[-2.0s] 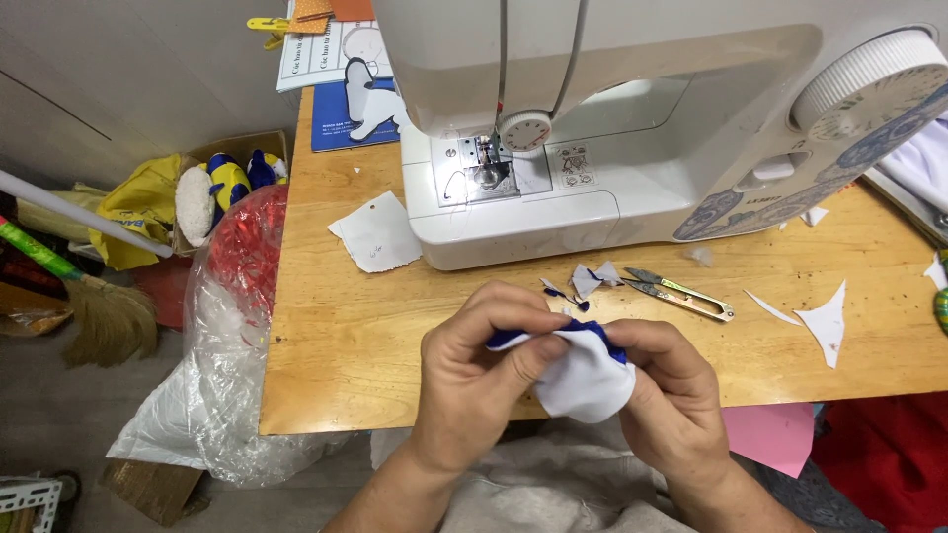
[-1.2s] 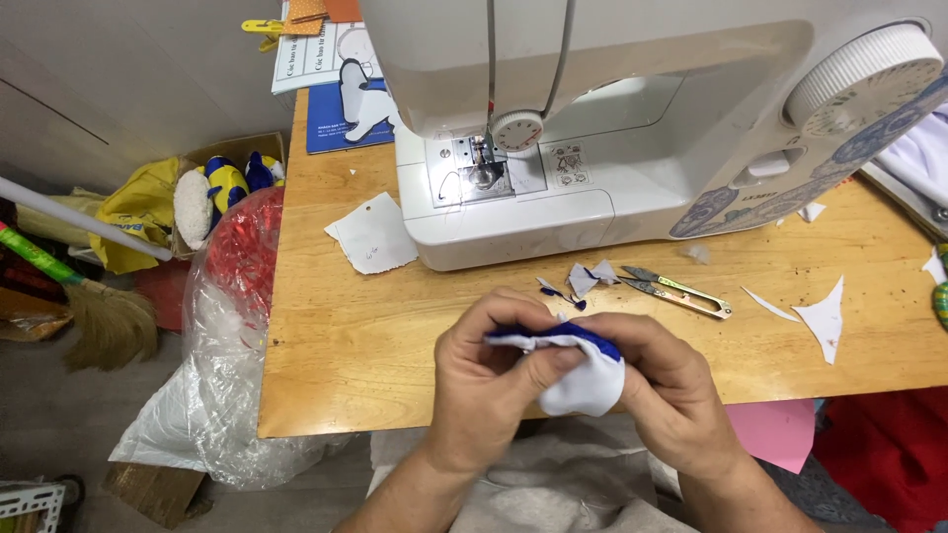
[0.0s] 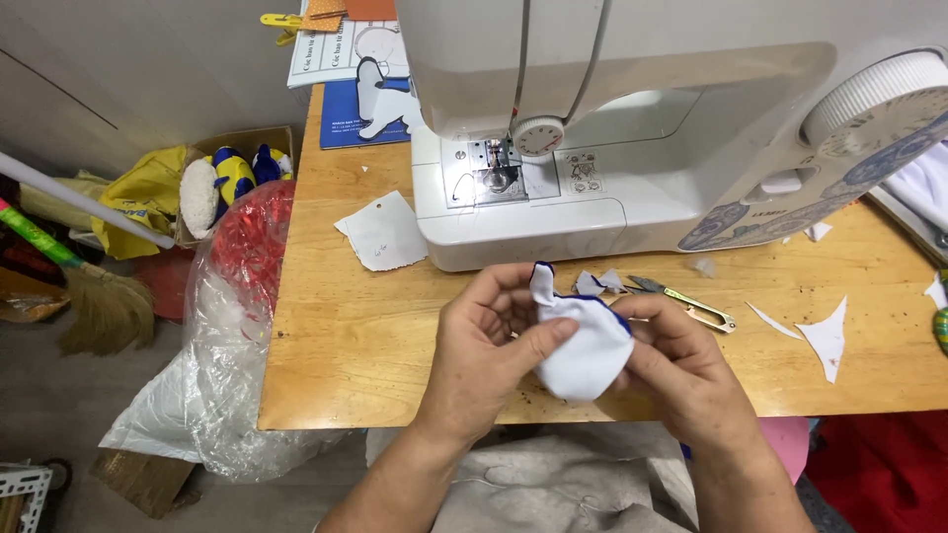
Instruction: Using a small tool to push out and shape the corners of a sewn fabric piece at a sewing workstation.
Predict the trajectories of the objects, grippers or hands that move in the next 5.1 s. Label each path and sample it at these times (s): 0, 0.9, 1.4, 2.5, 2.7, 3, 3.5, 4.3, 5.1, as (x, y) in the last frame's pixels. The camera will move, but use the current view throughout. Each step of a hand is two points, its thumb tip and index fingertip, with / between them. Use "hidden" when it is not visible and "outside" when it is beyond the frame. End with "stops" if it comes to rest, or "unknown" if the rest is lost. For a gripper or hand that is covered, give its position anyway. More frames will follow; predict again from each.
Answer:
blue and white sewn fabric piece: (581, 343) (579, 336) (579, 343) (613, 349) (625, 366) (620, 365) (617, 377) (619, 366) (583, 336)
left hand: (573, 328)/(548, 277) (577, 314)/(568, 301) (588, 323)/(578, 304) (591, 347)/(602, 337) (606, 370)/(628, 364) (598, 377)/(611, 363) (599, 386)/(620, 373) (587, 370)/(579, 326) (558, 320)/(554, 293)
right hand: (623, 346)/(611, 317) (610, 350)/(603, 305) (605, 359)/(592, 340) (614, 374)/(604, 348) (620, 386)/(631, 331) (610, 386)/(623, 401) (614, 396)/(609, 344) (613, 378)/(604, 344) (625, 342)/(610, 344)

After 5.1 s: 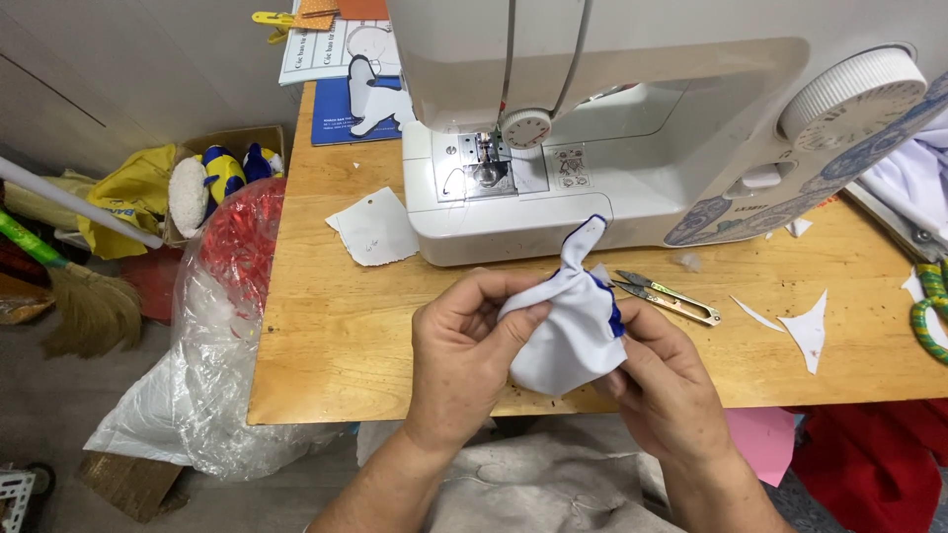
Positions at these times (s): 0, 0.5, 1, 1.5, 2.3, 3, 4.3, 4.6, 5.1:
blue and white sewn fabric piece: (570, 326) (572, 334) (582, 346) (588, 347) (588, 364) (589, 358) (594, 373) (594, 353) (582, 345)
left hand: (546, 310)/(542, 284) (566, 312)/(564, 303) (596, 333)/(586, 305) (579, 322)/(570, 321) (598, 343)/(572, 350) (591, 339)/(559, 346) (603, 355)/(580, 364) (587, 347)/(565, 292) (558, 322)/(555, 280)
right hand: (611, 333)/(597, 335) (601, 348)/(587, 299) (593, 359)/(587, 350) (601, 360)/(598, 352) (592, 378)/(596, 354) (610, 366)/(599, 339) (601, 381)/(585, 353) (619, 366)/(603, 342) (619, 360)/(604, 335)

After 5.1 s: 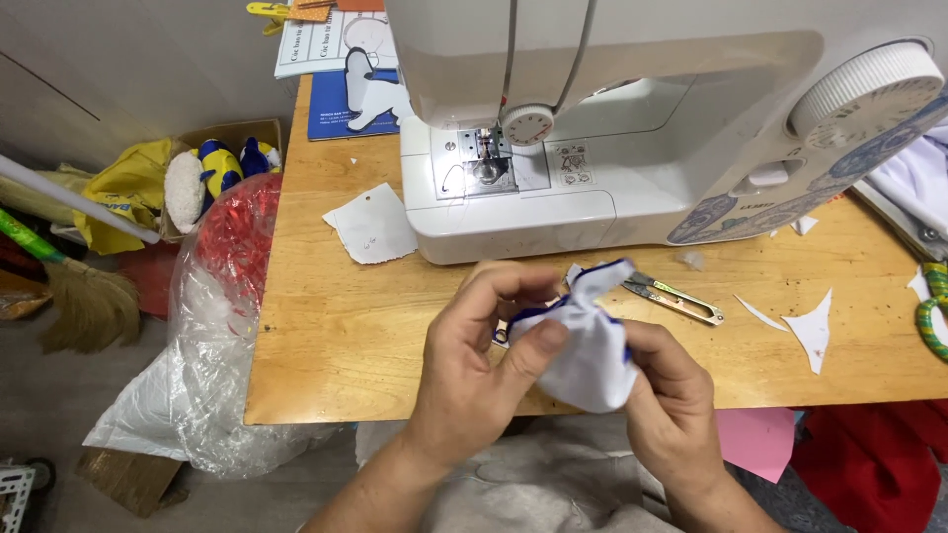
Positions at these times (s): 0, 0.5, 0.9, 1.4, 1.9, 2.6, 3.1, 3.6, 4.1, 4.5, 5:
blue and white sewn fabric piece: (582, 346) (573, 360) (584, 349) (585, 354) (583, 352) (588, 382) (582, 354) (581, 351) (579, 346) (591, 351) (596, 365)
left hand: (558, 326)/(555, 281) (525, 294)/(531, 292) (507, 332)/(553, 317) (507, 331)/(557, 305) (559, 329)/(549, 298) (595, 338)/(572, 316) (586, 331)/(566, 313) (561, 308)/(560, 286) (571, 314)/(546, 290) (595, 333)/(573, 318) (621, 346)/(596, 331)
right hand: (620, 361)/(605, 335) (613, 349)/(603, 334) (626, 353)/(616, 327) (641, 352)/(624, 325) (634, 344)/(626, 352) (616, 363)/(608, 363) (617, 359)/(605, 360) (625, 359)/(605, 351) (625, 357)/(598, 336) (625, 367)/(604, 345) (612, 375)/(605, 364)

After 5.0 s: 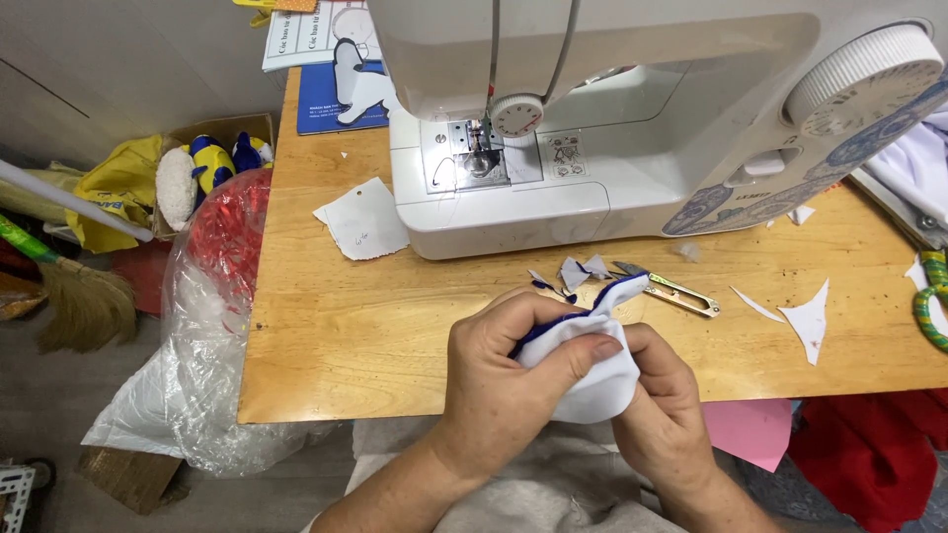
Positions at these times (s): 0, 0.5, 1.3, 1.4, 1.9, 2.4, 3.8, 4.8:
blue and white sewn fabric piece: (590, 360) (601, 364) (613, 345) (621, 350) (630, 361) (643, 370) (622, 375) (601, 372)
left hand: (614, 341)/(589, 325) (588, 340)/(574, 347) (566, 302)/(572, 300) (573, 309)/(579, 302) (595, 347)/(602, 318) (570, 371)/(625, 369) (589, 360)/(617, 345) (576, 372)/(587, 396)
right hand: (607, 370)/(599, 358) (626, 376)/(618, 359) (637, 366)/(632, 345) (637, 367)/(632, 346) (650, 379)/(643, 357) (690, 388)/(664, 363) (653, 385)/(641, 358) (676, 398)/(654, 367)

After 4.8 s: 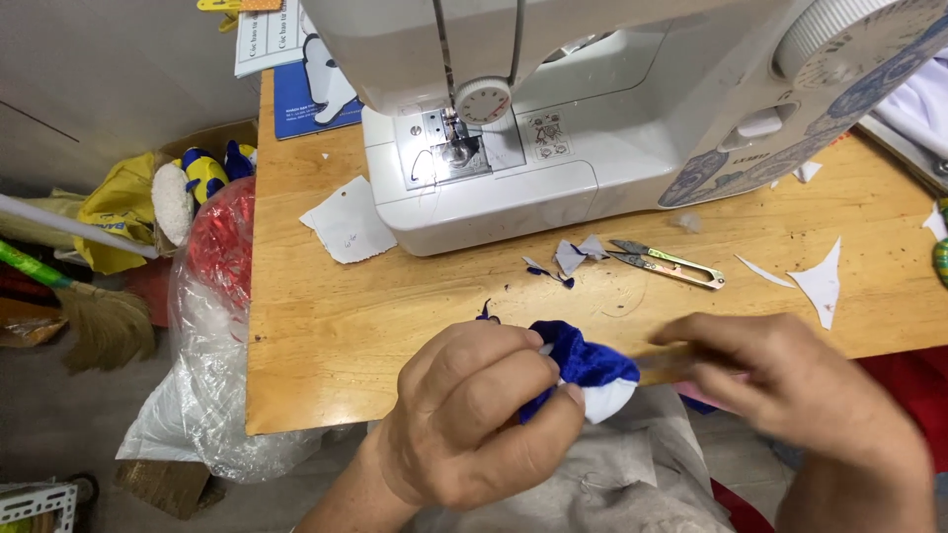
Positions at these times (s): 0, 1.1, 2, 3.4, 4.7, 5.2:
blue and white sewn fabric piece: (587, 372) (633, 432) (601, 380) (603, 319) (568, 342) (579, 337)
slim flat metal tool: (667, 360) (670, 322) (673, 320) (615, 292) (708, 300) (621, 274)
left hand: (561, 373)/(573, 397) (602, 401)/(611, 444) (586, 349)/(566, 366) (600, 341)/(588, 336) (553, 310)/(549, 316) (556, 316)/(554, 321)
right hand: (681, 377)/(657, 347) (621, 387)/(629, 392) (620, 336)/(630, 347) (607, 366)/(610, 305) (644, 328)/(659, 341) (595, 328)/(579, 300)

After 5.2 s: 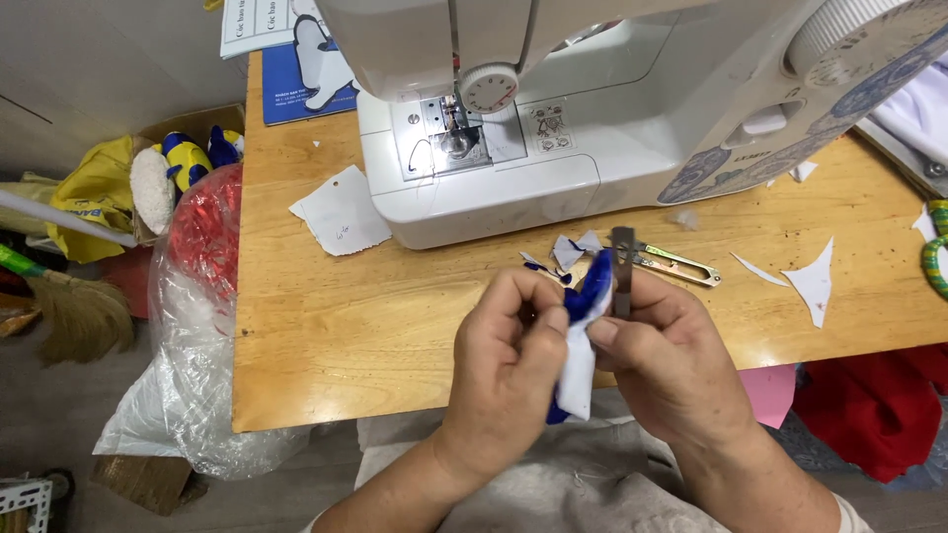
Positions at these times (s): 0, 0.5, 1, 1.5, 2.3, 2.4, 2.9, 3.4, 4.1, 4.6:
blue and white sewn fabric piece: (579, 338) (581, 331) (579, 351) (578, 339) (566, 314) (567, 304) (565, 290) (550, 281) (538, 345) (534, 375)
slim flat metal tool: (622, 274) (637, 280) (629, 271) (637, 283) (636, 310) (636, 313) (635, 329) hidden hidden (597, 279)
left hand: (557, 316)/(556, 321) (576, 329)/(567, 309) (562, 322)/(556, 322) (559, 316)/(561, 312) (571, 309)/(567, 307) (577, 313)/(572, 316) (579, 307)/(572, 308) (588, 310)/(579, 311) (563, 309)/(553, 291) (573, 322)/(574, 310)
right hand: (595, 328)/(579, 299) (600, 319)/(593, 296) (610, 331)/(612, 319) (603, 323)/(621, 323) (594, 304)/(594, 304) (596, 312)/(593, 308) (603, 315)/(605, 301) (602, 307)/(610, 315) (624, 311)/(615, 309) (600, 300)/(607, 314)

